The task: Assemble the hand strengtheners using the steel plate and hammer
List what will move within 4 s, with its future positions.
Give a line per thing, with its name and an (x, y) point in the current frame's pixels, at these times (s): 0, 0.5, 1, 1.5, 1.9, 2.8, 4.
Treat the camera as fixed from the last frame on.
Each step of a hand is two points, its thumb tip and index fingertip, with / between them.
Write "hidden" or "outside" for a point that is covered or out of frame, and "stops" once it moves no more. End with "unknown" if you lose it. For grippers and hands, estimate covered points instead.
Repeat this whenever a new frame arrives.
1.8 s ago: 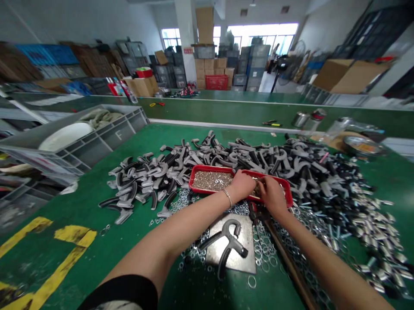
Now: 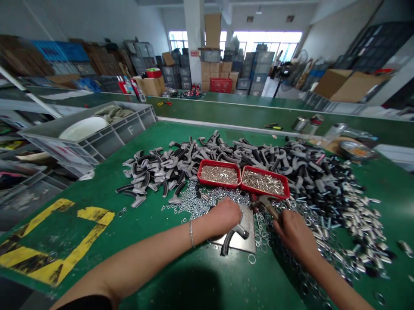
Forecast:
wooden-handled claw hammer: (285, 229) (274, 230) (298, 247) (304, 243) stops
left hand: (236, 217)/(235, 218) (233, 237)/(236, 220) (235, 231)/(230, 205) (229, 233)/(230, 218) (229, 222)/(228, 210) (211, 172)/(215, 171) (233, 221)/(230, 221)
right hand: (276, 221)/(279, 223) (264, 230)/(262, 230) (287, 228)/(282, 234) (252, 205)/(257, 208) (262, 205)/(265, 207) (230, 173)/(229, 174) (241, 223)/(244, 228)

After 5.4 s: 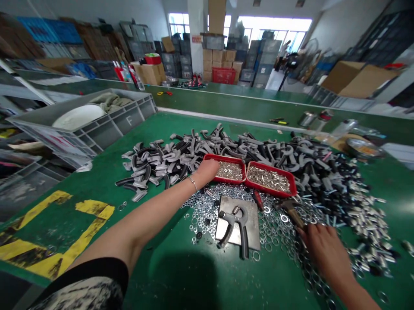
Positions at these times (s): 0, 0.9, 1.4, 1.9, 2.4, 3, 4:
wooden-handled claw hammer: (310, 239) (274, 239) (279, 246) (280, 246) (276, 232) (271, 218) hidden
grey and black hand strengthener: (235, 226) (235, 226) (236, 226) (235, 226) (239, 224) (238, 225) (151, 241)
left hand: (214, 168)/(216, 170) (230, 181)/(231, 181) (241, 203)/(240, 205) (240, 203)/(237, 206) (241, 208)/(238, 205) (230, 217)/(228, 216) (168, 198)/(182, 195)
right hand: (302, 232)/(310, 238) (264, 238)/(261, 242) (274, 239)/(268, 246) (276, 237)/(269, 245) unknown

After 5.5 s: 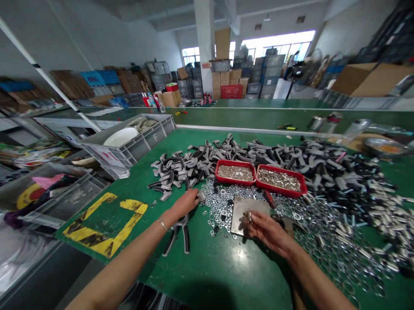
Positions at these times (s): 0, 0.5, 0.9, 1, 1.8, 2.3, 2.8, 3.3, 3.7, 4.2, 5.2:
grey and black slotted handle: (198, 198) (238, 229) (240, 242) (241, 243) (241, 239) (232, 237) (248, 234) (252, 238) (244, 224) (258, 228) (248, 235)
steel coil spring: (249, 217) (251, 242) (251, 244) (251, 244) (256, 233) (235, 219) (244, 222) (247, 220) (239, 208) (251, 209) (243, 218)
left hand: (199, 200)/(200, 199) (250, 238)/(243, 231) (247, 251)/(244, 243) (245, 250)/(245, 243) (247, 241)/(245, 226) (240, 228)/(241, 231) (252, 225)/(254, 228) (257, 225)/(259, 229) (248, 213)/(250, 218) (261, 212)/(262, 220) (250, 224)/(251, 227)
right hand: (252, 215)/(248, 216) (259, 238)/(260, 245) (255, 239)/(256, 246) (256, 240)/(255, 245) (255, 231)/(257, 231) (273, 252)/(273, 256) (264, 233)/(257, 236) (264, 246)/(260, 239) (314, 227)/(309, 223) unknown

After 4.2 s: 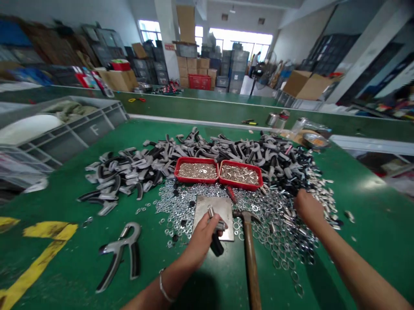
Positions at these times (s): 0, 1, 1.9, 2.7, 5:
wooden-handled claw hammer: (250, 257) (250, 257) (250, 257) (250, 257) (266, 255)
grey and black slotted handle: (217, 232) (203, 246) (200, 249) (205, 250) (210, 211)
steel coil spring: (211, 212) (199, 227) (196, 235) (200, 238) (220, 207)
black adjustment knob screw: hidden (216, 248) (213, 254) (217, 254) (216, 222)
left hand: (220, 215)/(222, 221) (205, 233)/(208, 234) (204, 242)/(205, 244) (207, 238)/(210, 239) (207, 210)/(207, 209)

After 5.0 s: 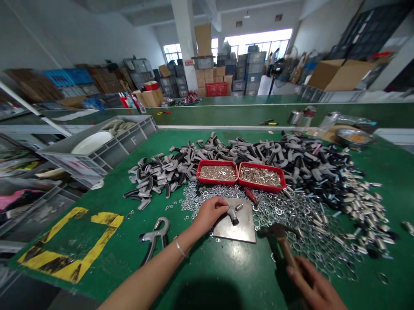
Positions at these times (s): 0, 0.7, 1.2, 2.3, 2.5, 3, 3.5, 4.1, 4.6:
wooden-handled claw hammer: (291, 261) (273, 228) (262, 219) (278, 232) stops
grey and black slotted handle: (230, 211) (231, 213) (230, 215) (239, 216) (242, 219) (245, 273) (245, 289) (238, 288) (235, 261)
grey and black hooked handle: hidden hidden hidden (238, 141) (229, 147) (221, 264) (219, 284) (222, 262) (221, 247)
steel coil spring: (239, 208) (237, 207) hidden (257, 212) (256, 210) (244, 233) (243, 243) (243, 260) (245, 232)
left hand: (227, 209)/(226, 209) (231, 204)/(231, 207) (235, 224)/(228, 197) (232, 144)/(234, 140) (228, 147)/(229, 144) (224, 229)/(232, 237) (228, 243)/(235, 253) (224, 266)/(232, 252) (237, 234)/(237, 230)
right hand: (289, 262)/(282, 250) (270, 229)/(264, 219) (260, 222)/(249, 203) (255, 208)/(252, 207) (256, 205)/(250, 207) (240, 240)/(242, 245) (239, 261)/(240, 266) (233, 276)/(231, 276) (237, 236)/(234, 235)

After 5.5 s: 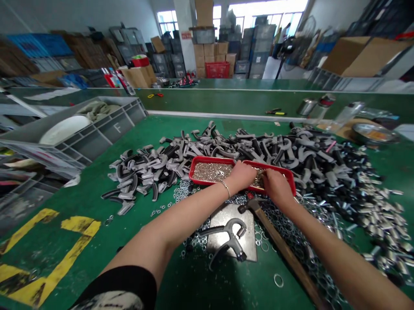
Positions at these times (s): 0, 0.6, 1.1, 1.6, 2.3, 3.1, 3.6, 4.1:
wooden-handled claw hammer: (282, 248) (282, 248) (282, 248) (279, 232) (277, 255) (303, 261) (303, 261) hidden
grey and black slotted handle: (227, 247) (227, 247) (227, 248) (232, 244) (233, 245) (223, 251) (222, 249) (222, 240)
grey and black hooked handle: (223, 228) (223, 228) (222, 230) (225, 229) (224, 231) (239, 244) (240, 243) (239, 239)
steel coil spring: (241, 232) (241, 232) (241, 232) (242, 233) (234, 228) (225, 223) (230, 219) (229, 218)
black adjustment knob screw: (242, 257) (242, 257) (241, 259) (241, 258) (241, 260) hidden hidden (214, 224)
left hand: (252, 174)/(252, 176) (228, 221)/(225, 218) (230, 231)/(227, 234) (233, 232)/(230, 234) (232, 253)/(227, 216) (225, 236)/(225, 224) (230, 240)/(229, 223) unknown
right hand: (264, 175)/(262, 176) (254, 228)/(253, 233) (247, 231)/(247, 234) (269, 233)/(270, 231) (267, 265)/(258, 251) (271, 220)/(273, 220) (265, 210)/(265, 206) (232, 179)/(233, 182)

